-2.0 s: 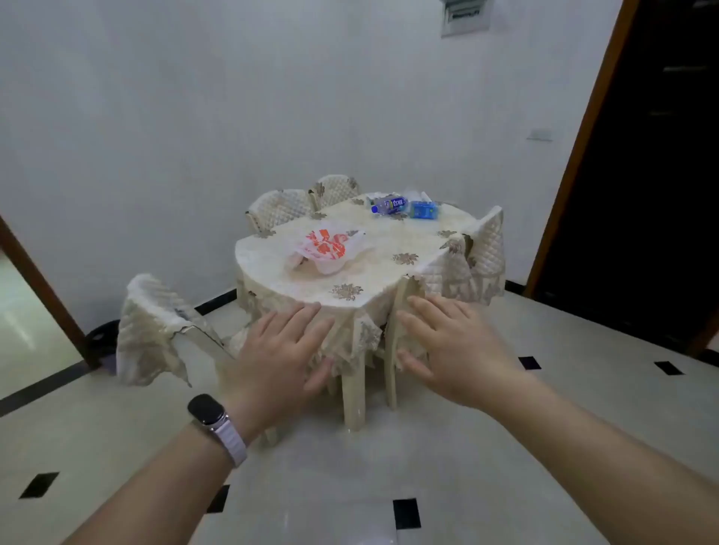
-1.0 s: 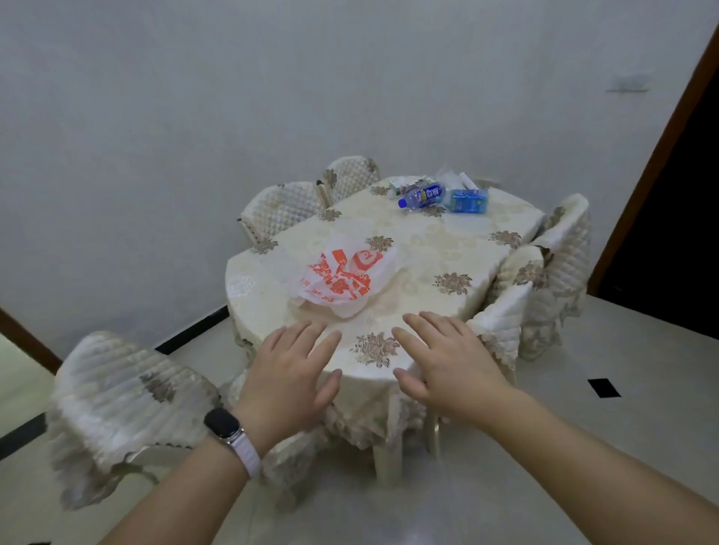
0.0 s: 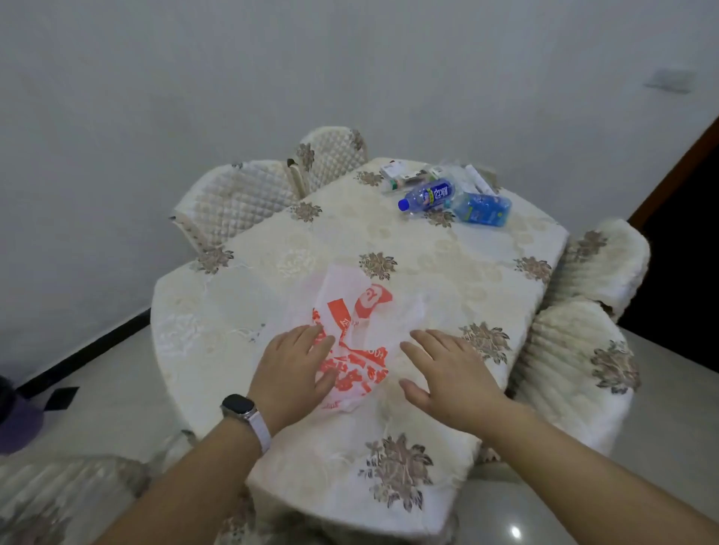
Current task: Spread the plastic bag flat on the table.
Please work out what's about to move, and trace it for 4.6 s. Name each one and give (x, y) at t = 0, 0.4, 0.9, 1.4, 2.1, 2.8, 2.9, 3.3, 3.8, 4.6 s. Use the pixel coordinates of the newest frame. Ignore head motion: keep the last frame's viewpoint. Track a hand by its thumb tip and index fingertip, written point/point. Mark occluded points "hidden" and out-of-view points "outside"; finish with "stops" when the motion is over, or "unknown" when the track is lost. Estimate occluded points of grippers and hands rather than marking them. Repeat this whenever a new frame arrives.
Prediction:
white plastic bag with red print: (357, 339) (350, 341) (359, 363) (366, 337) (376, 361) (370, 408) (376, 398) (396, 380) (408, 393) (380, 407)
left hand: (330, 371)/(324, 350) (340, 351)/(343, 329) (359, 369)/(361, 349) (339, 315)/(330, 310) (319, 330)/(307, 337) (350, 455)/(350, 410) (345, 433)/(342, 429) (353, 407)/(346, 406) (394, 412)/(387, 403) (331, 438)/(333, 378)
right hand: (406, 382)/(409, 351) (366, 366)/(369, 335) (386, 380)/(393, 380) (415, 333)/(421, 339) (458, 373)/(464, 368) (383, 467)/(381, 422) (390, 483)/(389, 448) (454, 411)/(455, 400) (436, 429)/(430, 407) (384, 423)/(372, 375)

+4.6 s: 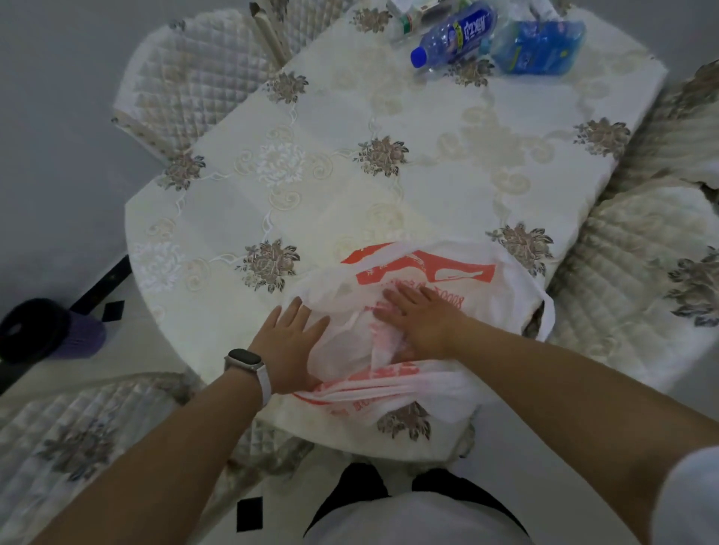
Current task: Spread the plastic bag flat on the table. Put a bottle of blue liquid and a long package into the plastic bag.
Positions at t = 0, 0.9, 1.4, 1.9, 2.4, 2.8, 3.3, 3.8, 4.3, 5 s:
white plastic bag with red print: (388, 331) (417, 330) (416, 317) (400, 296) stops
left hand: (328, 377)/(327, 310) (407, 356)/(409, 305) (424, 346)/(421, 307) (443, 383)/(436, 335) (582, 453)/(586, 395) outside outside outside outside outside
right hand: (388, 358)/(374, 302) (479, 365)/(467, 318) (471, 344)/(460, 312) (516, 378)/(511, 327) (699, 481)/(702, 413) outside outside outside outside outside

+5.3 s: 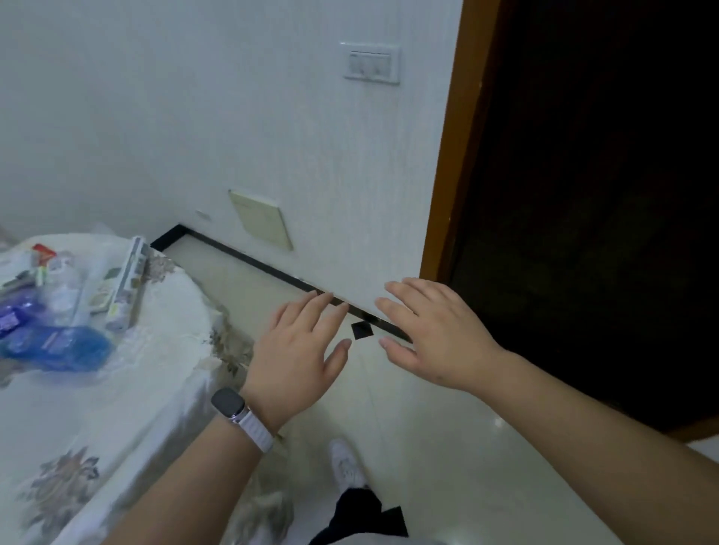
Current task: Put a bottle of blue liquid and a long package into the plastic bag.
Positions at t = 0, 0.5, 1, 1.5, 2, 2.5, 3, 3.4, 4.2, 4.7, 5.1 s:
wide bottle of blue liquid with light blue cap: (58, 348) (58, 348) (58, 348) (58, 348) (58, 348) (35, 346) (69, 336) (31, 309) (242, 315) (345, 383) outside
long white and green roll package: (128, 283) (128, 283) (128, 283) (128, 283) (128, 283) (132, 283) (133, 281) (82, 277) (168, 291) (240, 378) outside
left hand: (342, 339)/(336, 306) (270, 231)/(264, 214) (215, 208)/(204, 201) (167, 213)/(146, 217) (102, 282)/(79, 289) (66, 325)/(17, 349) (78, 310)/(62, 336) (52, 283)/(23, 299) (233, 286)/(247, 304) (326, 350)/(363, 367) (390, 525)/outside
right hand: (385, 339)/(385, 306) (294, 222)/(295, 206) (240, 191)/(234, 182) (188, 188)/(170, 188) (141, 234)/(127, 236) (135, 269)/(125, 277) (135, 268)/(119, 277) (90, 254)/(68, 264) (182, 265)/(170, 264) (252, 338)/(237, 348) (260, 521)/(240, 540)

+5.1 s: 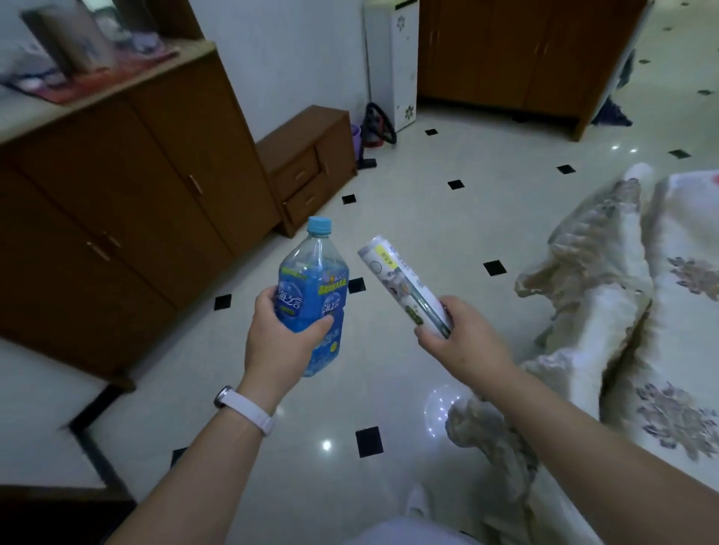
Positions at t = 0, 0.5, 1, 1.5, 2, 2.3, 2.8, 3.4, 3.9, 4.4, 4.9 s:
wide bottle of blue liquid with light blue cap: (311, 299) (299, 221) (319, 150) (393, 111) (476, 74) (511, 68) (578, 52) (717, 61) outside outside outside
long white and green roll package: (429, 311) (379, 240) (376, 171) (435, 137) (513, 108) (543, 102) (594, 87) outside outside outside outside
left hand: (328, 318)/(290, 287) (310, 235)/(283, 213) (324, 163)/(308, 144) (395, 125)/(386, 105) (474, 89)/(470, 68) (509, 83)/(507, 65) (571, 66)/(578, 52) (698, 80)/outside outside outside outside
right hand: (422, 330)/(435, 324) (371, 250)/(384, 247) (365, 175)/(377, 175) (427, 138)/(436, 141) (504, 109)/(513, 110) (534, 98)/(542, 99) (584, 77)/(596, 77) outside outside outside outside

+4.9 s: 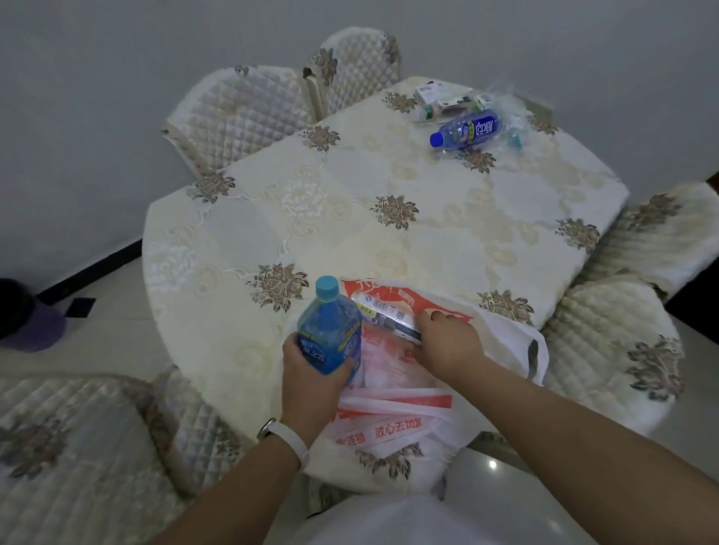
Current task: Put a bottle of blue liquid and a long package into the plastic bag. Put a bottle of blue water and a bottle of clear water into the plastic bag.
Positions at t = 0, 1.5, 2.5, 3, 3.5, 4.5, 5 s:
wide bottle of blue liquid with light blue cap: (329, 331) (340, 316) (348, 324) stops
long white and green roll package: (407, 324) (429, 340) (433, 351) (433, 351) hidden hidden hidden
left hand: (356, 360)/(313, 330) (363, 346)/(328, 306) (690, 520)/(661, 465) outside outside outside outside
right hand: (411, 343)/(421, 317) (430, 375)/(438, 353) outside outside outside outside outside

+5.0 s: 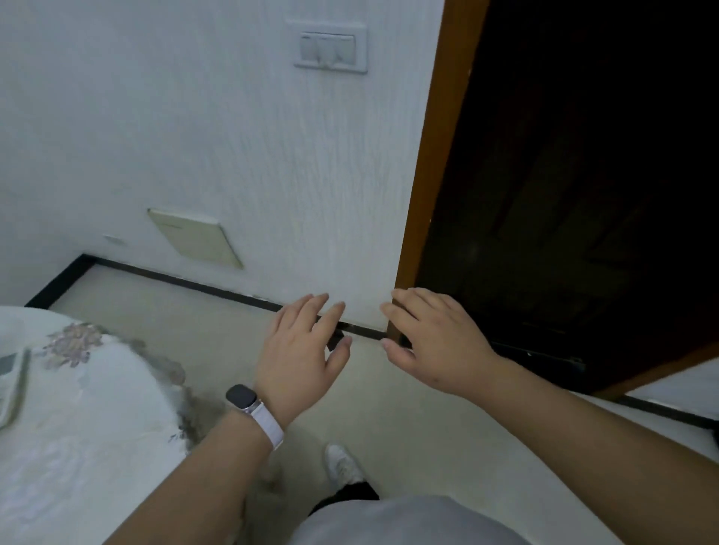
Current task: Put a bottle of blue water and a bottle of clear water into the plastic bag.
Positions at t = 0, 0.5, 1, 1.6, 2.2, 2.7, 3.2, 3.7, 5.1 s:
ribbed bottle with dark blue cap and label: outside outside outside outside outside outside outside outside (281, 369)
clear bottle with green and white label: outside outside outside outside outside outside outside outside (151, 363)
left hand: (343, 336)/(334, 306) (243, 239)/(233, 220) (150, 210)/(133, 202) (35, 235)/(5, 240) outside outside outside outside (242, 329)/(292, 351)
right hand: (385, 340)/(385, 311) (268, 226)/(272, 209) (175, 191)/(171, 182) (56, 195)/(44, 198) outside outside outside outside (178, 330)/(127, 396)

